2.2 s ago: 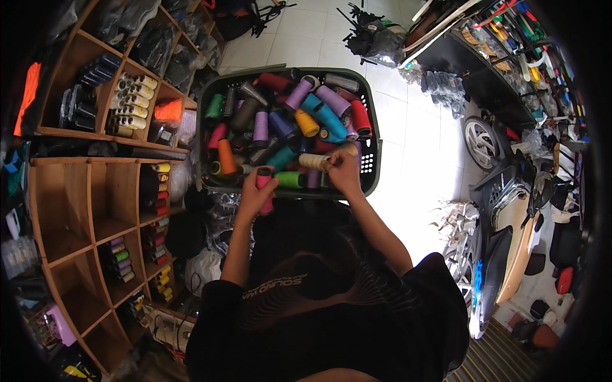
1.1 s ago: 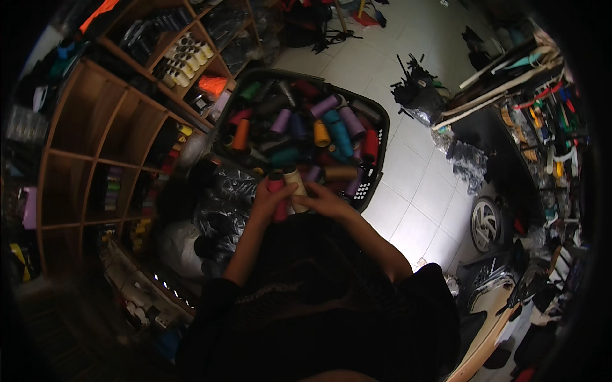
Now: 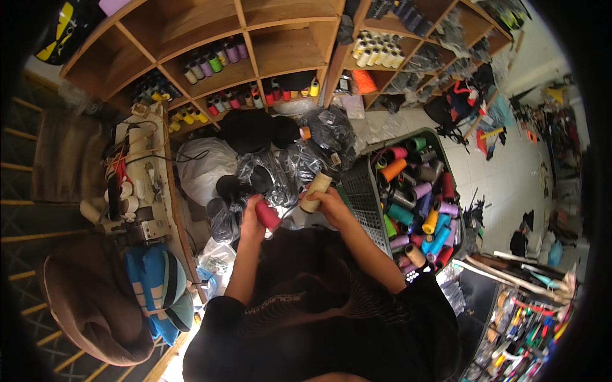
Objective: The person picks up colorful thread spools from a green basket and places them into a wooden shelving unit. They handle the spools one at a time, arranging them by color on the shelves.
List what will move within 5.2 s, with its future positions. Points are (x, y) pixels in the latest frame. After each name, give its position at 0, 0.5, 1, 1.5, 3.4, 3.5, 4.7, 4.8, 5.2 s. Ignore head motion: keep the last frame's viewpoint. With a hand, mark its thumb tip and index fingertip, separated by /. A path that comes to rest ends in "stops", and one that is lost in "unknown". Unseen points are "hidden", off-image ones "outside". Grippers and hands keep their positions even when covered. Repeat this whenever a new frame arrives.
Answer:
pink thread spool: (267, 216) (264, 165) (264, 157) (243, 104) (212, 65) (212, 65) (225, 61) (227, 58) (233, 48)
cream thread spool: (316, 192) (295, 141) (282, 154) (282, 153) (226, 52) (226, 52) (223, 58) stops
left hand: (259, 197)/(261, 196) (258, 157)/(260, 155) (263, 154)/(263, 152) (246, 105)/(235, 99) (220, 69)/(207, 68) (220, 69)/(207, 68) (225, 70)/(220, 59) (225, 71)/(222, 60) (227, 72)/(225, 65)
right hand: (310, 197)/(307, 188) (285, 143)/(287, 142) (275, 156)/(277, 154) (277, 151)/(276, 150) (221, 58)/(229, 48) (221, 58)/(229, 47) (222, 64)/(230, 58) (224, 61)/(233, 55) (231, 54)/(239, 48)

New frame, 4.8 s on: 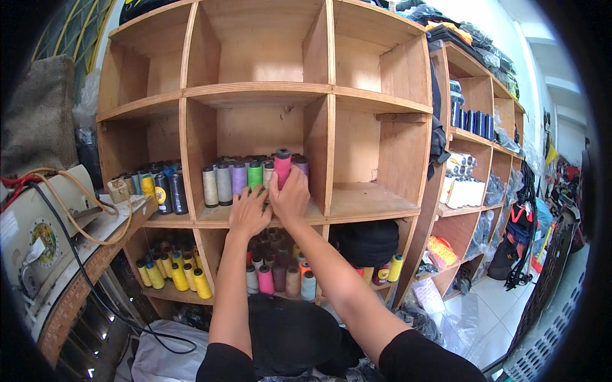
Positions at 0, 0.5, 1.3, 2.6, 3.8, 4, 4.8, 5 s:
pink thread spool: (282, 168) (287, 175) (283, 180) (293, 184) hidden hidden hidden hidden
left hand: (268, 207)/(267, 187) (270, 208)/(269, 199) (270, 209)/(269, 199) (280, 273)/(270, 262) unknown
right hand: (275, 174)/(290, 171) (282, 185)/(294, 181) (280, 197)/(294, 185) (320, 296)/(323, 280) unknown

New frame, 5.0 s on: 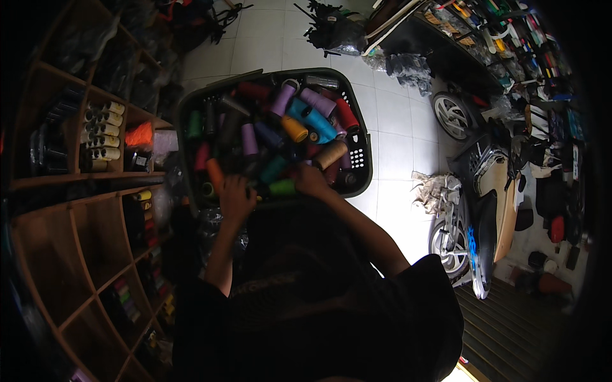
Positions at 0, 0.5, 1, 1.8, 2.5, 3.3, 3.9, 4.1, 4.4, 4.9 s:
dark teal thread spool: (273, 170) (273, 170) (271, 172) (255, 181) (254, 182) (258, 180) (259, 179) (268, 182) (301, 182) (295, 178)
gray thread spool: hidden hidden hidden hidden hidden hidden (312, 159) (322, 147) (345, 147) (334, 157)
left hand: (251, 190)/(245, 179) (245, 187)/(239, 179) (264, 189)/(252, 173) (264, 183)/(245, 173) (264, 184)/(243, 174) (268, 184)/(247, 172) (270, 184)/(251, 172) (276, 188)/(263, 173) (295, 183)/(292, 170) (286, 163)/(278, 151)
right hand: (289, 180)/(292, 172) (272, 161)/(283, 169) (275, 169)/(282, 160) (291, 174)/(292, 169) (280, 168)/(276, 163) (277, 173)/(272, 156) (311, 162)/(319, 146) (334, 147)/(335, 143) (352, 149)/(352, 147) (342, 160)/(343, 157)

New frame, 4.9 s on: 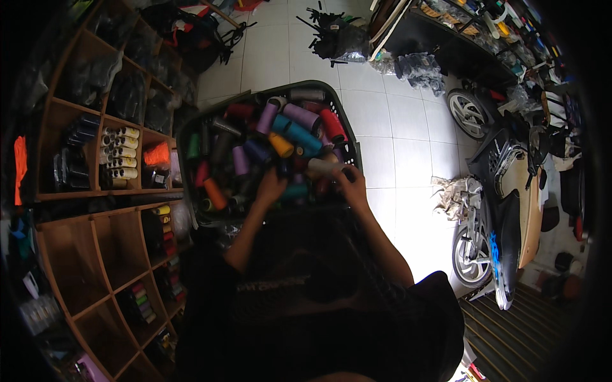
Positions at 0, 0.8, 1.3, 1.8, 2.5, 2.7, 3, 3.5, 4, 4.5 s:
dark teal thread spool: (295, 192) (279, 185) (302, 191) hidden hidden hidden hidden hidden (304, 197) (304, 197)
gray thread spool: (326, 169) (243, 202) (244, 197) (243, 195) (245, 195) (245, 194) (246, 195) (245, 194) (242, 195) (284, 185)
left hand: (284, 178)/(277, 166) (245, 192)/(241, 191) (253, 197)/(242, 187) (253, 196)/(241, 189) (254, 194)/(243, 187) (254, 195)/(243, 188) (255, 195)/(242, 187) (253, 195)/(241, 187) (247, 195)/(237, 188) (296, 174)/(286, 171)
right hand: (332, 171)/(337, 167) (286, 193)/(282, 175) (308, 197)/(304, 177) (278, 191)/(275, 188) (283, 185)/(285, 181) (284, 184)/(287, 180) (278, 188)/(280, 183) (283, 194)/(278, 187) (313, 173)/(307, 161) (314, 186)/(306, 170)

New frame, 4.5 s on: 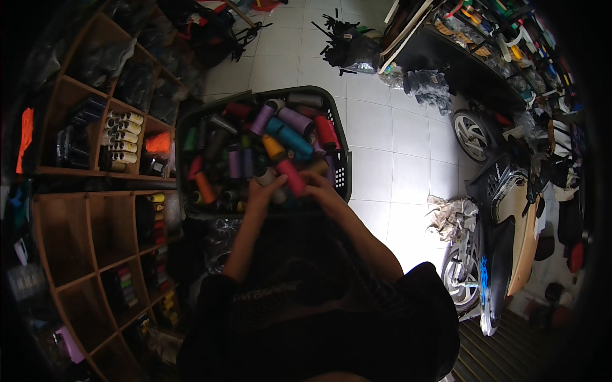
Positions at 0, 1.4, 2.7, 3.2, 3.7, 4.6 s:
gray thread spool: (272, 186) (250, 299) (240, 299) (190, 259) (172, 266) (149, 287)
deep pink thread spool: (292, 178) (277, 271) (189, 258) (207, 241) (210, 244) (155, 252)
left hand: (284, 177)/(276, 173) (241, 289)/(243, 288) (230, 294)/(232, 296) (188, 255)/(185, 259) (169, 268)/(166, 267) (150, 288)/(147, 294)
right hand: (301, 191)/(296, 175) (264, 264)/(271, 261) (187, 257)/(190, 254) (206, 240)/(206, 238) (210, 242)/(206, 238) (153, 254)/(148, 245)

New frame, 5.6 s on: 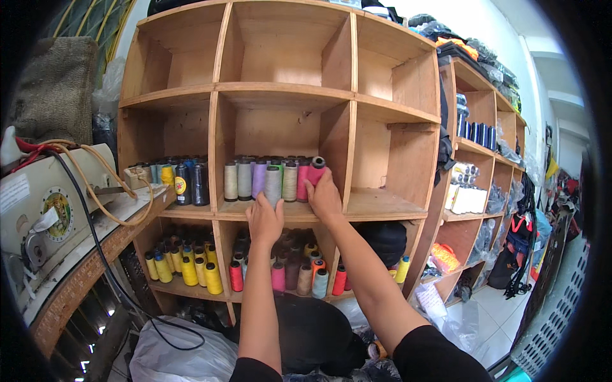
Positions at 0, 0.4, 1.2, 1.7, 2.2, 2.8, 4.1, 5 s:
gray thread spool: (273, 185) (271, 183) (272, 183) (272, 184) (272, 182) (243, 179) (243, 179) (237, 179)
left hand: (280, 202)/(262, 194) (278, 200)/(259, 191) (279, 199)/(261, 190) (280, 200)/(261, 190) (279, 199)/(261, 190) (250, 195)/(234, 190) (249, 195)/(235, 195) (241, 202)/(237, 193)
right hand: (306, 179)/(323, 169) (308, 180)/(324, 179) (311, 188)/(324, 182) (309, 195)/(318, 194) (311, 193)/(319, 192) (299, 198)/(314, 197) (291, 197)/(313, 197) (292, 195)/(313, 197)

